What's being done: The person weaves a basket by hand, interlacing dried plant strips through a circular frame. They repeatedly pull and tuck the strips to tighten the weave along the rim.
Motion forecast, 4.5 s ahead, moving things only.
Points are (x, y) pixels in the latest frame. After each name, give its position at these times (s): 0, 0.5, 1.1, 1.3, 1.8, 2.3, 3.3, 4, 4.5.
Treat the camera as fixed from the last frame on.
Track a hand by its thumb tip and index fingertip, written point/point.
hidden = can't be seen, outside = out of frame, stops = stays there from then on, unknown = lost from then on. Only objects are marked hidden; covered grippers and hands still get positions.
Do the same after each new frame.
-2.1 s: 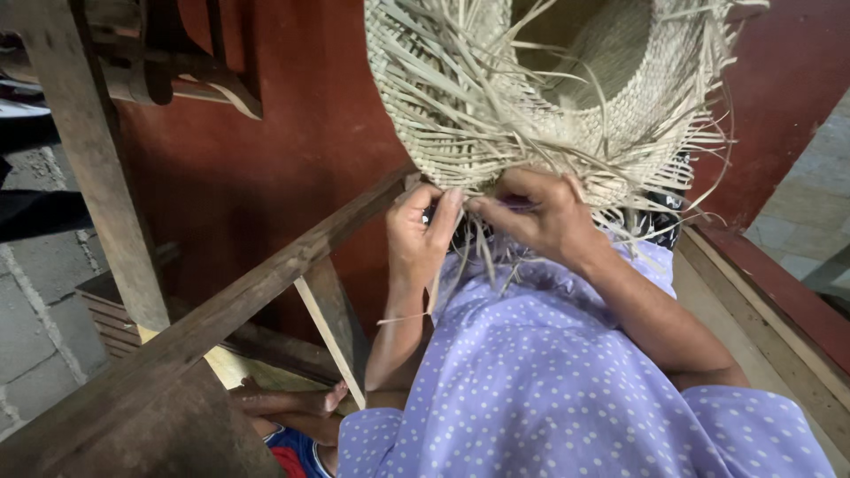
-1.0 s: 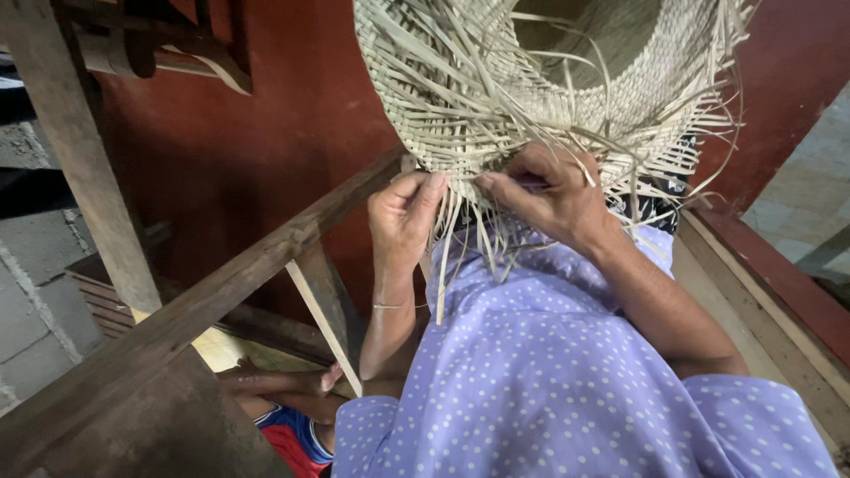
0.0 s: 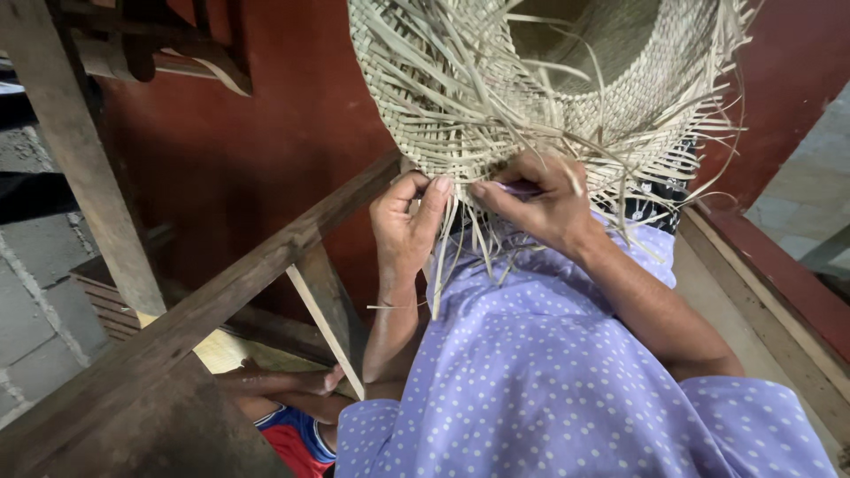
woven straw hat-shaped basket: (545, 82) (543, 89) (545, 93) (545, 91) (545, 91) (546, 94) (542, 97) (543, 101) (541, 105)
left hand: (448, 182)/(451, 196) (454, 177)/(451, 189) (432, 190)/(447, 208) (435, 187)/(440, 203) (442, 194)/(446, 212) (448, 193)/(448, 217) (436, 211)/(449, 201) (435, 249)/(432, 234) (435, 215)/(432, 198)
right hand: (475, 188)/(496, 185) (476, 180)/(496, 186) (473, 191)/(496, 192) (468, 187)/(491, 191) (456, 195)/(497, 186) (468, 197)/(503, 190) (469, 184)/(487, 183) (468, 204)/(495, 187) (460, 205)/(501, 193)

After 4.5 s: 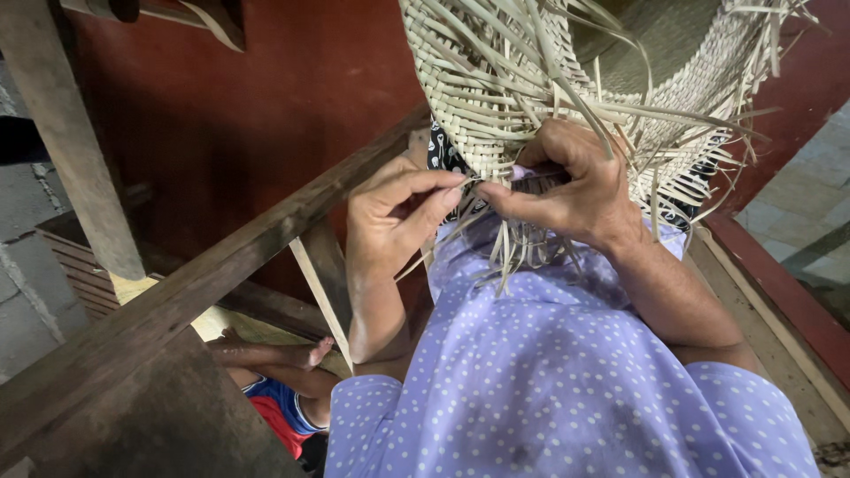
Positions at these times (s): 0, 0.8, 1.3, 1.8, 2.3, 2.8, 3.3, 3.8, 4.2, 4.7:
woven straw hat-shaped basket: (584, 82) (585, 80) (588, 72) (587, 74) (578, 83) (571, 86) (582, 60) (583, 53) (538, 44) (549, 20)
left hand: (458, 192)/(457, 173) (459, 173)/(461, 164) (486, 180)/(491, 157) (476, 174)/(440, 154) (453, 178)/(443, 183) (444, 159)/(434, 173) (461, 150)/(451, 168) (461, 153)/(457, 153) (436, 157)/(427, 158) (434, 155)/(424, 160)
right hand: (484, 184)/(526, 175) (481, 185)/(523, 172) (483, 186)/(511, 169) (495, 180)/(510, 180) (481, 177)/(521, 176) (601, 166)/(660, 164) (656, 227)/(650, 232) (492, 213)/(471, 168) (489, 189)/(477, 150) outside

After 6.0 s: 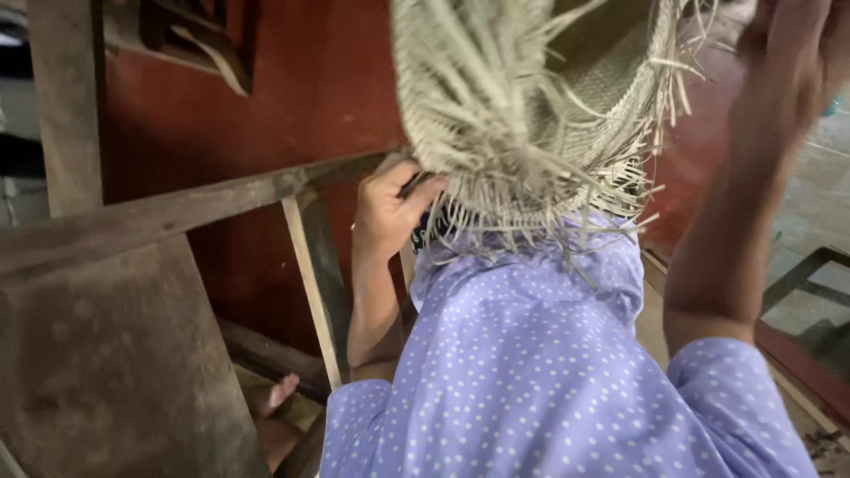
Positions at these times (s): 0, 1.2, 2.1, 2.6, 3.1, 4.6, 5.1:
woven straw hat-shaped basket: (538, 100) (537, 100) (539, 103) (538, 98) (542, 96) (545, 51) (547, 43)
left hand: (442, 177)/(412, 192) (445, 191)/(432, 186) (435, 192)/(444, 196) (437, 186)/(439, 195) (445, 193)/(448, 200) (436, 183)/(438, 179) (441, 191)/(437, 196)
right hand: outside/(777, 51) (464, 184)/(479, 181) (470, 189)/(485, 191) (465, 203)/(486, 192) (473, 193)/(492, 188) (443, 183)/(472, 174) (448, 202)/(469, 196)

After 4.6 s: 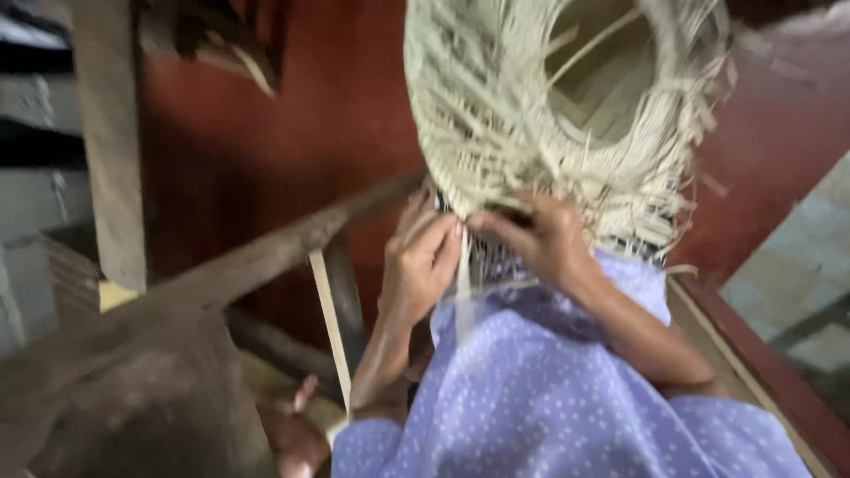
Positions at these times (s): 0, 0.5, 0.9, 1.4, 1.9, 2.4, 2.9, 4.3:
woven straw hat-shaped basket: (564, 113) (566, 106) (560, 108) (550, 136) (551, 145) (548, 151) (544, 158) (543, 160)
left hand: (459, 226)/(461, 222) (463, 234)/(459, 238) (468, 236)/(457, 245) (472, 231)/(460, 249) (463, 241)/(466, 241) (446, 318)/(458, 297) (472, 243)/(461, 233) (474, 244)/(443, 224)
right hand: (465, 227)/(493, 219) (469, 244)/(489, 240) (478, 246)/(487, 239) (493, 242)/(503, 227) (506, 241)/(516, 229) (501, 238)/(510, 228) (498, 244)/(511, 230) (493, 243)/(508, 238)

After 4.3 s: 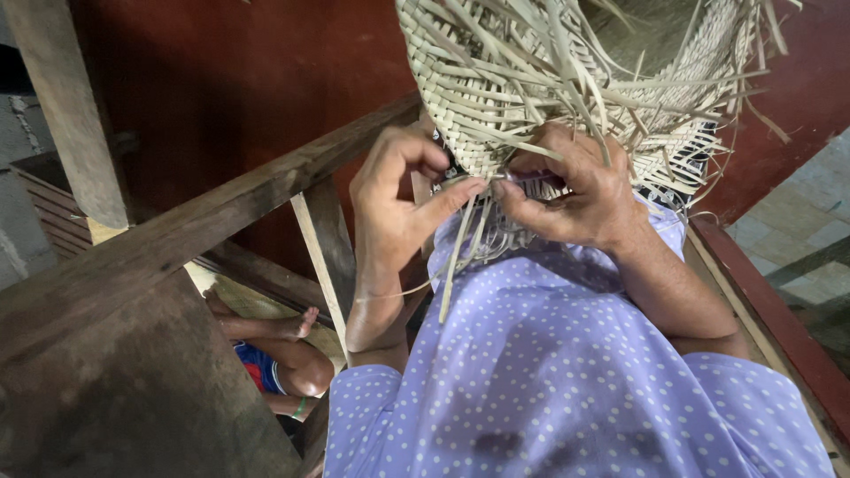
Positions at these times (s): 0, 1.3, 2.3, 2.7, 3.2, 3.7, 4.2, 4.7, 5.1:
woven straw hat-shaped basket: (571, 77) (572, 89) (571, 93) (566, 91) (567, 90) (560, 90) (570, 91) stops
left hand: (480, 184)/(445, 159) (466, 153)/(468, 152) (471, 167)/(478, 180) (467, 169)/(463, 197) (466, 182)/(471, 202) (464, 193)/(471, 201) (485, 183)/(477, 179) (476, 251)/(478, 240) (483, 192)/(467, 180)
right hand: (502, 183)/(520, 176) (518, 176)/(550, 185) (508, 177)/(533, 180) (510, 178)/(538, 177) (490, 189)/(527, 179) (495, 196)/(526, 184) (493, 187)/(529, 169) (491, 188)/(524, 166) (491, 195)/(527, 165)

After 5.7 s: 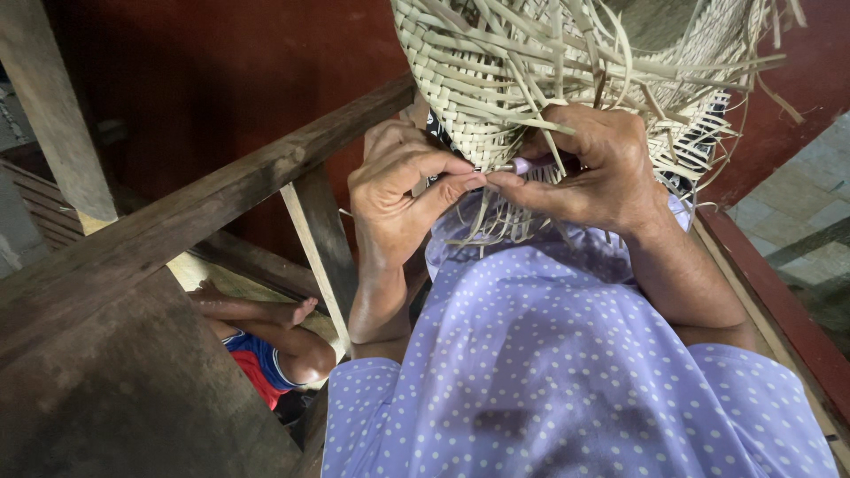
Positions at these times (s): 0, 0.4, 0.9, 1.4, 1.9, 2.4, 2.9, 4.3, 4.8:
left hand: (484, 176)/(471, 168) (485, 182)/(472, 170) (480, 188)/(467, 177) (480, 194)/(468, 182) (479, 195)/(469, 185) (505, 201)/(488, 174) (480, 170)/(455, 169) (466, 150)/(451, 170) (461, 156)/(453, 182)
right hand: (492, 184)/(527, 154) (494, 189)/(528, 158) (494, 187)/(533, 167) (492, 187)/(536, 169) (495, 196)/(535, 167) (511, 170)/(529, 162) (497, 168)/(518, 158) (499, 158)/(548, 173) (495, 162)/(547, 174)

